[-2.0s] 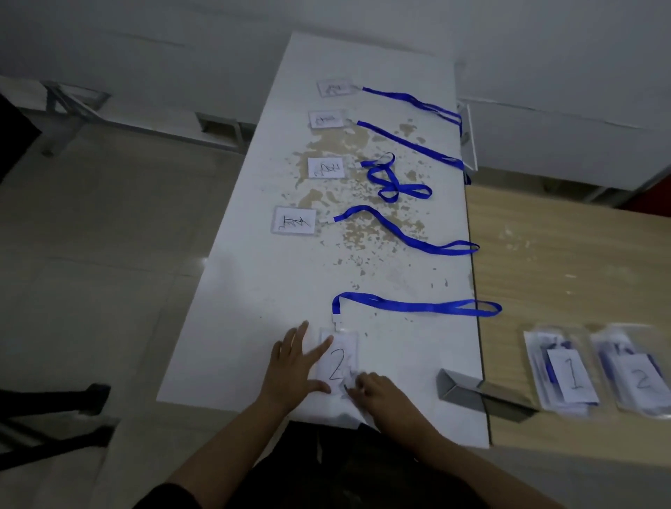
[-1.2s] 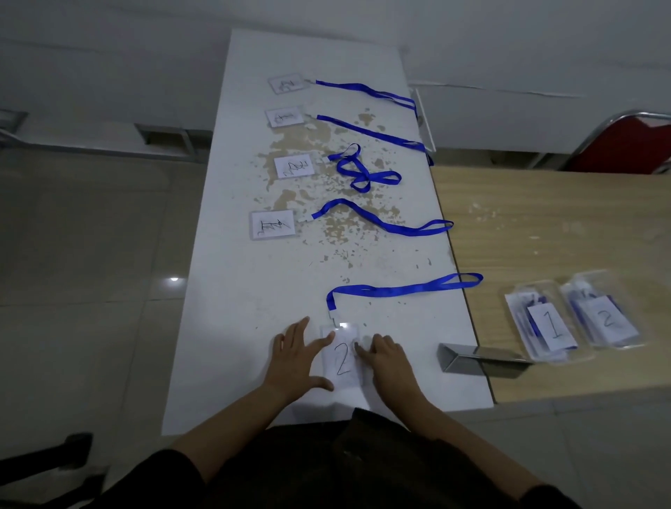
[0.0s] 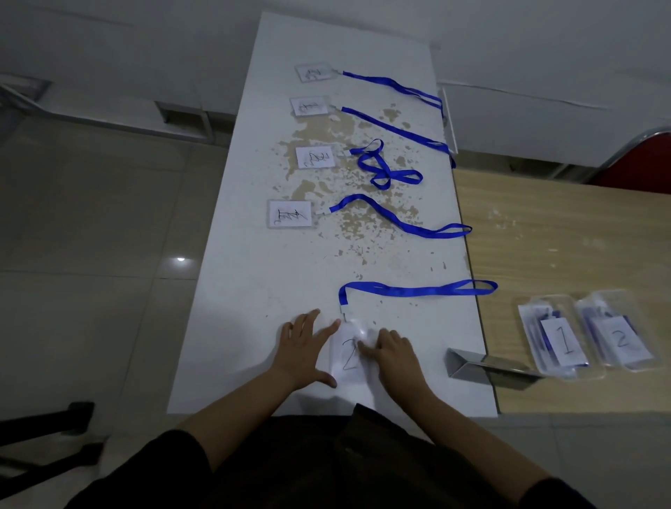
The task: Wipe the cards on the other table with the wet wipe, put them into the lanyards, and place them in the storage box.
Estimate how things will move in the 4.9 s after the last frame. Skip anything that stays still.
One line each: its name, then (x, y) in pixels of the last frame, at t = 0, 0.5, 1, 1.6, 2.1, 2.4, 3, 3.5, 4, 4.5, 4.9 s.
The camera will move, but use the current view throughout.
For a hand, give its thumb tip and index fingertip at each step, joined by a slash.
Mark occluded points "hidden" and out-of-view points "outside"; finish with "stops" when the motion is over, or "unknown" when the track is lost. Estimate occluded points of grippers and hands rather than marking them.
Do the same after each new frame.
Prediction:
white wet wipe: (368, 340) (348, 344) (368, 330) (357, 349) (353, 367) (352, 357) (350, 342) (343, 372) (348, 352) (364, 360) (353, 347)
left hand: (338, 382)/(334, 318) (338, 381)/(334, 318) (337, 382)/(333, 319) (337, 382)/(333, 318) (336, 367)/(334, 319) (335, 367)/(333, 318) (335, 369)/(334, 319) (335, 372)/(334, 319) stops
right hand: (370, 368)/(356, 343) (348, 370)/(340, 345) (368, 342)/(358, 320) (355, 364)/(346, 347) (363, 380)/(340, 359) (345, 361)/(345, 358) (343, 341)/(357, 341) (343, 366)/(353, 370) (348, 346)/(360, 354) (367, 355)/(375, 362) (354, 342)/(362, 349)

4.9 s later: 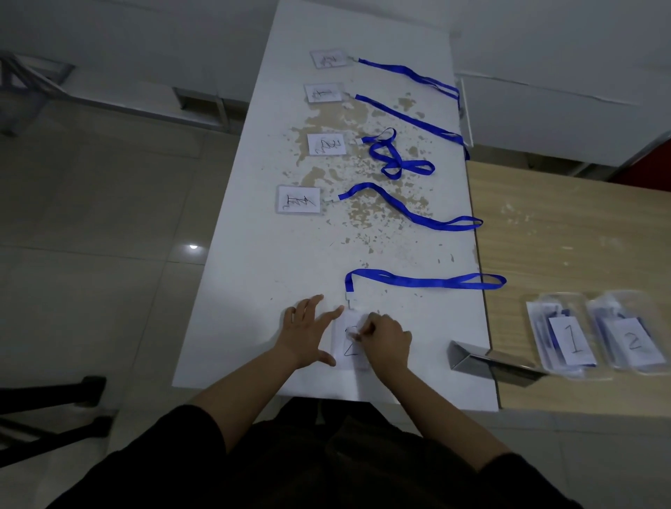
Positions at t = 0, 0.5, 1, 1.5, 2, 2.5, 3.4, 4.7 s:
white wet wipe: (355, 334) (341, 322) (350, 310) (350, 359) (369, 337) (362, 317) (349, 347) (426, 350)
left hand: (336, 360)/(336, 305) (337, 361)/(336, 304) (336, 361)/(336, 305) (335, 362)/(336, 304) (335, 363)/(336, 304) (335, 361)/(336, 304) (336, 361)/(336, 304) (343, 316)/(337, 321)
right hand: (357, 330)/(364, 337) (347, 323)/(355, 329) (357, 317)/(358, 322) (353, 356)/(364, 362) (369, 332)/(377, 337) (366, 317)/(367, 321) (345, 339)/(355, 345) (369, 347)/(372, 340)

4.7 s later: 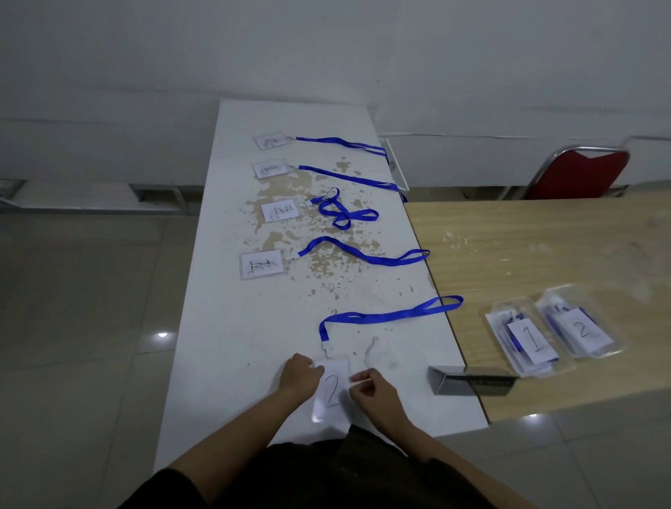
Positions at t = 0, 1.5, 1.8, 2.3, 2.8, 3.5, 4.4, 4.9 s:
card holder marked 2 with blue lanyard: (331, 390) (297, 205) (301, 253) (329, 312) (341, 321) (325, 265) (358, 340) (415, 332)
left hand: (322, 366)/(317, 373) (269, 186)/(281, 183) (307, 211)/(308, 215) (350, 272)/(350, 276) (362, 281)/(369, 288) (307, 235)/(313, 237) (375, 304)/(376, 308) (406, 296)/(411, 302)
right hand: (352, 391)/(354, 383) (347, 305)/(329, 304) (351, 325)/(335, 330) (380, 278)/(371, 291) (374, 268)/(359, 264) (351, 326)/(338, 310) (391, 300)/(383, 297) (424, 330)/(405, 321)

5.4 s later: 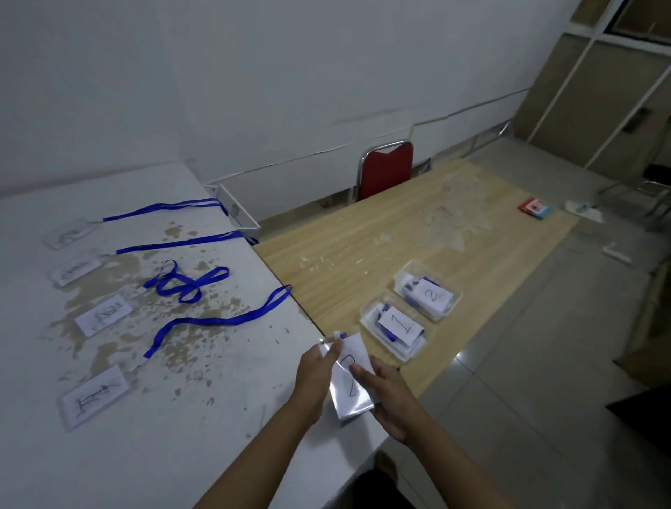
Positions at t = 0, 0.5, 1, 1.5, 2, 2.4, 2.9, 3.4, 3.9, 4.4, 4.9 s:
card holder marked 2 with blue lanyard: (349, 376) (425, 310) (441, 285) (428, 289) stops
left hand: (341, 338)/(342, 343) (406, 287)/(406, 291) (430, 281)/(438, 281) (434, 292)/(423, 290) (432, 289)/(416, 290) (431, 293)/(431, 293) (438, 289)/(420, 292) (438, 294)/(424, 295) (431, 290)/(414, 287) (402, 287)/(395, 284) (310, 388)/(309, 381)
right hand: (352, 368)/(346, 358) (427, 302)/(417, 301) (438, 283)/(437, 286) (434, 287)/(437, 277) (434, 284)/(433, 281) (445, 279)/(440, 283) (442, 287)/(440, 287) (447, 280)/(443, 282) (444, 279)/(442, 282) (424, 275)/(420, 278) (358, 349)/(350, 353)

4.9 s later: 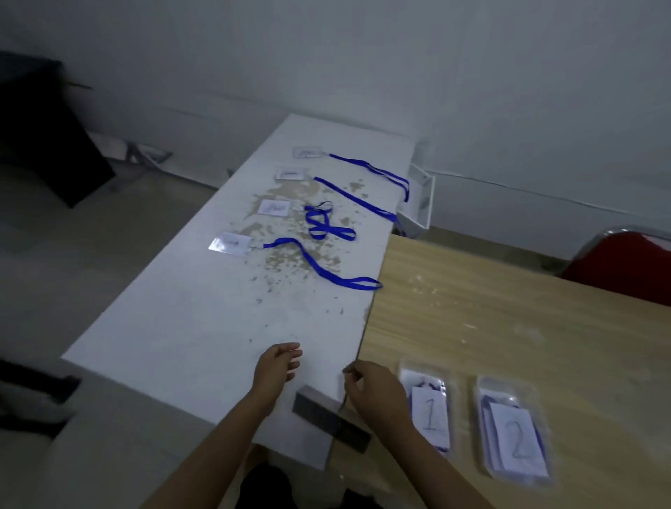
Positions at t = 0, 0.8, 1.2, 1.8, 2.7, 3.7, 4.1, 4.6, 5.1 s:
white wet wipe: (297, 337) (297, 337) (162, 337) (158, 269) (135, 224) (243, 248) (243, 254) (248, 249) (229, 249)
left hand: (291, 353)/(298, 349) (138, 362)/(152, 363) (117, 327)/(130, 329) (132, 255)/(130, 262) (102, 184)/(121, 198) (212, 238)/(235, 235) (208, 243)/(234, 246) (217, 241)/(245, 240) (186, 237)/(213, 247)
right hand: (348, 372)/(344, 369) (219, 385)/(247, 354) (142, 328)/(138, 325) (150, 249)/(147, 245) (121, 205)/(123, 201) (223, 267)/(247, 255) stops

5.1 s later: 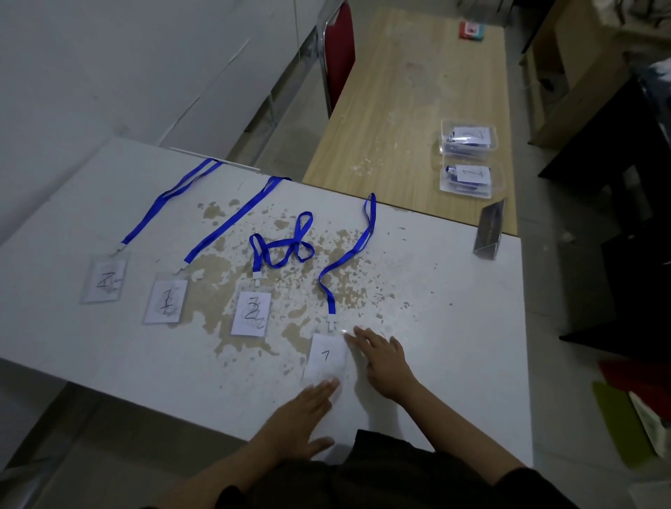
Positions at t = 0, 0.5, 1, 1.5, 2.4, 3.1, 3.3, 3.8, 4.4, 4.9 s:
white wet wipe: (323, 375) (327, 357) (315, 342) (328, 350) (301, 357) (324, 353) (327, 352) (327, 348) (329, 349) (313, 357)
left hand: (336, 431)/(333, 391) (337, 406)/(335, 363) (335, 369)/(327, 332) (345, 401)/(342, 357) (323, 393)/(314, 353) (337, 392)/(329, 350) (346, 403)/(342, 358) (346, 391)/(341, 351) (353, 399)/(347, 354) (329, 400)/(321, 359)
right hand: (374, 358)/(351, 330) (373, 358)/(351, 331) (352, 371)/(350, 332) (363, 370)/(352, 333) (374, 368)/(352, 332) (376, 364)/(352, 331) stops

